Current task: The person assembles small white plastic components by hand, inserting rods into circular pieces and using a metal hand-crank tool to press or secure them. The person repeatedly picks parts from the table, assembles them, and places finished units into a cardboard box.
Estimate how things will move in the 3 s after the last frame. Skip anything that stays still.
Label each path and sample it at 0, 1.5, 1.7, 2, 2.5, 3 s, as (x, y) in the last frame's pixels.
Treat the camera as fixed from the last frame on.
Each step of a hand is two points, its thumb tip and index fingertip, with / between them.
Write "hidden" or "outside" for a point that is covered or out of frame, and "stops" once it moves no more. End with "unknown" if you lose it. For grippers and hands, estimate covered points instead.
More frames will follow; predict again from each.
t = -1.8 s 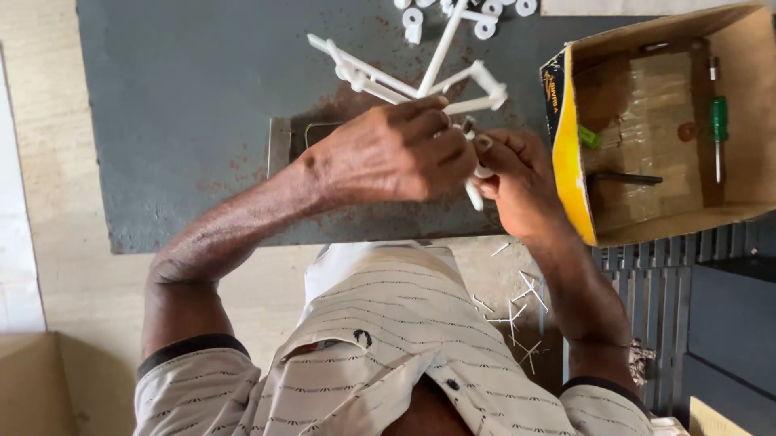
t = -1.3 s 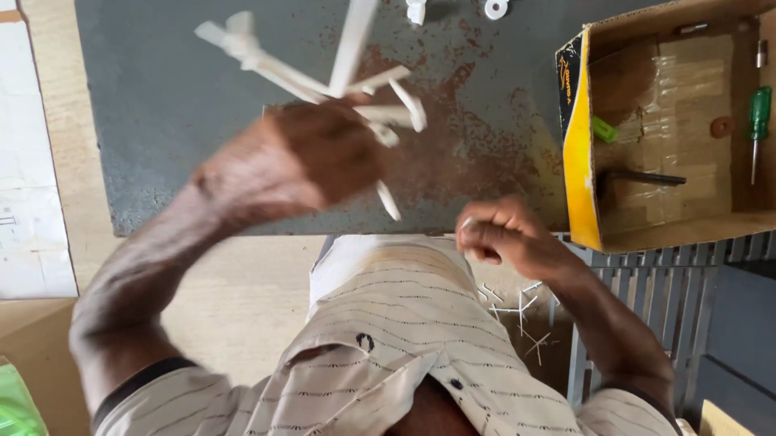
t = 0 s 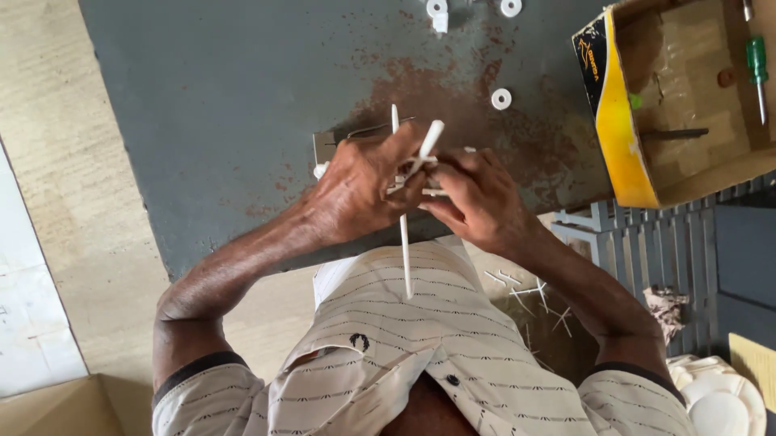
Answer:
white branched plastic sprue: (404, 188) (361, 153) (346, 149) (349, 151) (396, 166) (382, 213)
white hex nut with metal insert: hidden (527, 85) (536, 59) (496, 146) (505, 137) (519, 124)
white plastic bolt with side stem: hidden (426, 110) (413, 103) (409, 101) (474, 157) (465, 169)
left hand: (418, 178)/(426, 149) (357, 136)/(336, 101) (350, 132)/(310, 64) (341, 130)/(318, 78) (408, 178)/(422, 133) (405, 199)/(435, 126)
right hand: (428, 205)/(441, 174) (508, 91)/(530, 89) (515, 73)/(539, 63) (486, 164)/(499, 128) (468, 143)/(481, 129) (462, 196)/(473, 185)

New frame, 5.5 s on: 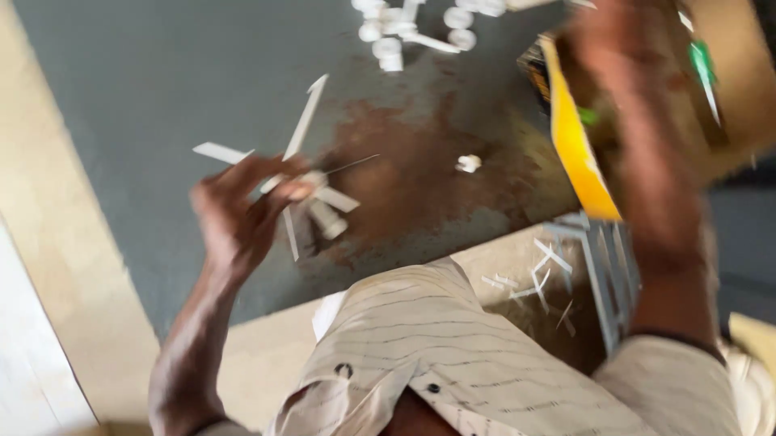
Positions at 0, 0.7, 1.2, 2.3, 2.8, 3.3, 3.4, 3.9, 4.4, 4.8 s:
white branched plastic sprue: (291, 179) (345, 207) (341, 197) (350, 196) (364, 189) (268, 164) (287, 160) (335, 172) (352, 193) (347, 196)
white plastic bolt with side stem: hidden (398, 220) hidden (404, 228) (379, 196) (354, 165) (364, 181) (405, 159) (424, 141) (412, 199)
left hand: (309, 177)/(296, 165) (362, 179)/(366, 164) (364, 208)/(365, 206) (348, 175)/(320, 123) (371, 189)/(380, 164) (281, 168)/(275, 163) (290, 153)/(277, 138) (335, 141)/(317, 117) (356, 171)/(352, 133) (358, 167)/(368, 115)

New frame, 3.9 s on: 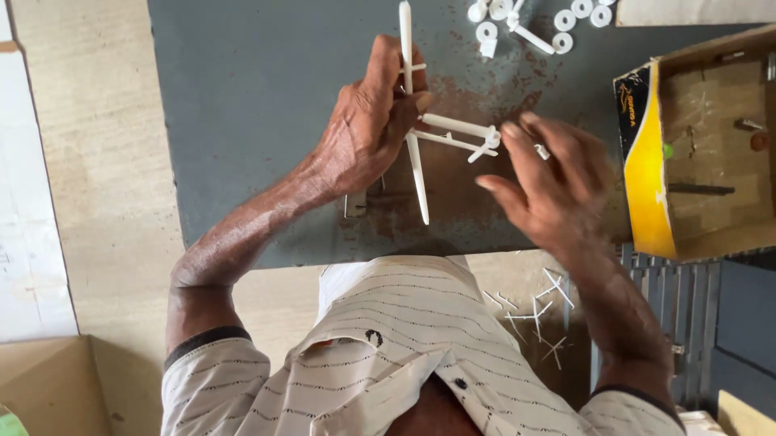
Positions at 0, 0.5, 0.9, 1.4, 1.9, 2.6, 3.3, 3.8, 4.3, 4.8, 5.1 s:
white branched plastic sprue: (411, 132) (417, 160) (411, 161) (390, 190) (371, 88) outside hidden hidden hidden hidden hidden
slotted metal clamp block: (355, 200) (355, 200) (355, 200) (355, 200) (355, 200) (355, 200) (375, 171) (309, 204) (363, 259) (334, 253) (326, 263)
white hex nut with metal insert: (542, 151) (542, 151) (542, 151) (542, 151) (542, 151) (542, 151) (542, 151) (557, 187) (362, 248) (320, 250) (307, 247)
white hex nut with metal insert: (524, 173) (480, 198) stops
white plastic bolt with side stem: (490, 137) (511, 124) (478, 182) (433, 185) hidden hidden hidden hidden hidden hidden hidden
left hand: (419, 99)/(412, 68) (427, 139)/(440, 95) (434, 134)/(467, 79) (404, 173)/(422, 126) (363, 80)/(386, 48) (419, 101)/(429, 64) (389, 196)/(346, 145) (323, 213)/(302, 206) (350, 237)/(377, 237) (352, 245)/(367, 230) (332, 236)/(353, 219)
right hand: (493, 166)/(517, 128) (555, 183)/(537, 143) (488, 164)/(497, 154) (445, 202)/(468, 194) (601, 54)/(610, 41) outside (559, 170)/(581, 151) (559, 189)/(563, 166) (403, 243)/(407, 221) (384, 239)/(389, 225) (363, 226)/(362, 203)

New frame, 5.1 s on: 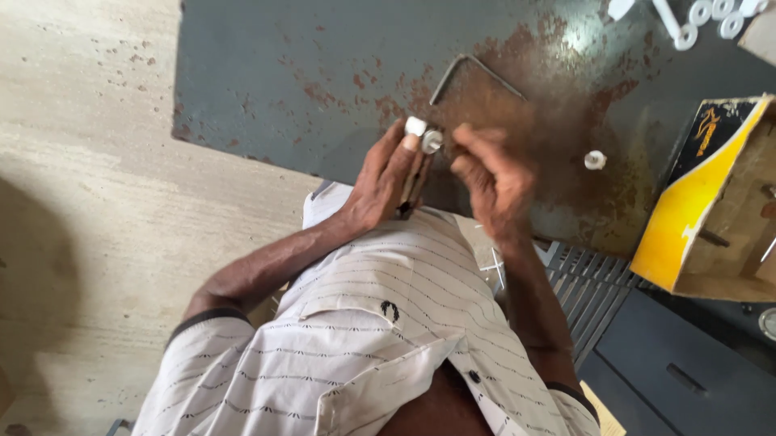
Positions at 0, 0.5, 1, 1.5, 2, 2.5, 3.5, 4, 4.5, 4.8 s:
slotted metal clamp block: (416, 167) (393, 144) (400, 141) (404, 148) (420, 146) (421, 142) (429, 130) (481, 127) (526, 69) (603, 84)
L-shaped metal crank rod: (475, 62) (512, 89) (500, 116) (478, 122) (447, 143) (449, 138) hidden hidden (596, 93) hidden
white hex nut with metal insert: (432, 142) (407, 106) (407, 103) (405, 102) (416, 101) (419, 98) (443, 98) (496, 136) hidden hidden
left hand: (413, 135)/(421, 124) (392, 94)/(418, 118) (384, 93)/(422, 121) (385, 99)/(422, 126) (397, 99)/(432, 128) (398, 95)/(432, 126) (434, 108)/(424, 103) (493, 145)/(477, 97) (526, 84)/(523, 27) (588, 93)/(581, 36)
right hand: (460, 139)/(468, 111) (515, 82)/(523, 88) (503, 110)/(507, 107) (501, 129)/(508, 131) (460, 163)/(471, 163) (458, 158)/(471, 163) (433, 189)/(447, 168) (462, 174)/(459, 169) (593, 138)/(593, 121) (547, 102)/(538, 94)

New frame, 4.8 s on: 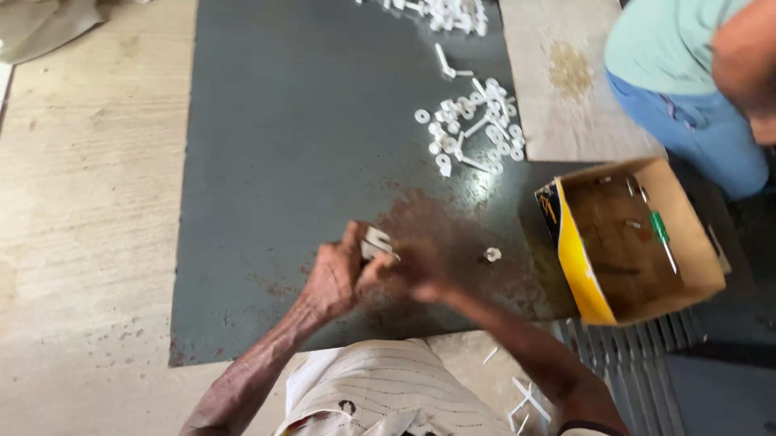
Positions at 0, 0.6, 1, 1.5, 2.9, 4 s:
slotted metal clamp block: (375, 248) (366, 254) (348, 239) (355, 241) (350, 242) (360, 283)
left hand: (381, 255)/(365, 234) (369, 256)/(358, 243) (358, 240)/(348, 231) (363, 241)/(352, 228) (362, 241)/(355, 237) (367, 277)/(353, 274)
right hand: (380, 269)/(374, 268) (386, 219)/(382, 227) (374, 248)/(372, 256) (388, 231)/(385, 237) (405, 249)/(395, 246) (413, 253)/(416, 256)

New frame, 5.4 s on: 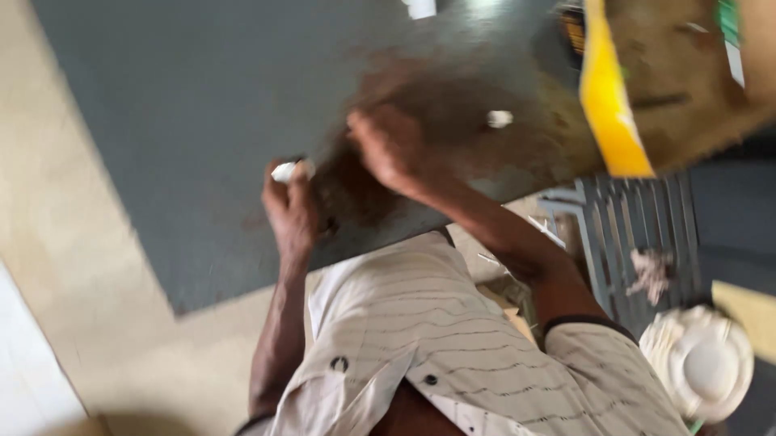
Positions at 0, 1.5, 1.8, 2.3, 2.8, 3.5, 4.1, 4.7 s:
slotted metal clamp block: (308, 196) (314, 213) (312, 223) (360, 217) (349, 228) (308, 237) (313, 231) (317, 215)
L-shaped metal crank rod: hidden (341, 201) (341, 201) (341, 201) (341, 201) (368, 174) (331, 204) hidden
white hex nut with metal insert: (500, 119) (500, 119) (441, 144) (331, 186) (312, 192) (213, 239) (199, 242) (220, 242)
left hand: (299, 159)/(303, 156) (289, 188)/(296, 184) (285, 193)/(299, 193) (339, 184)/(353, 187) (315, 189)/(350, 195) (275, 192)/(313, 203) (286, 186)/(322, 201) (300, 196)/(319, 183)
right hand: (352, 121)/(350, 105) (450, 45)/(473, 56) (450, 162)/(447, 144) (367, 203)/(372, 176) (363, 196)/(358, 159) (386, 187)/(384, 173) (359, 208)/(356, 199) (376, 190)/(378, 210)

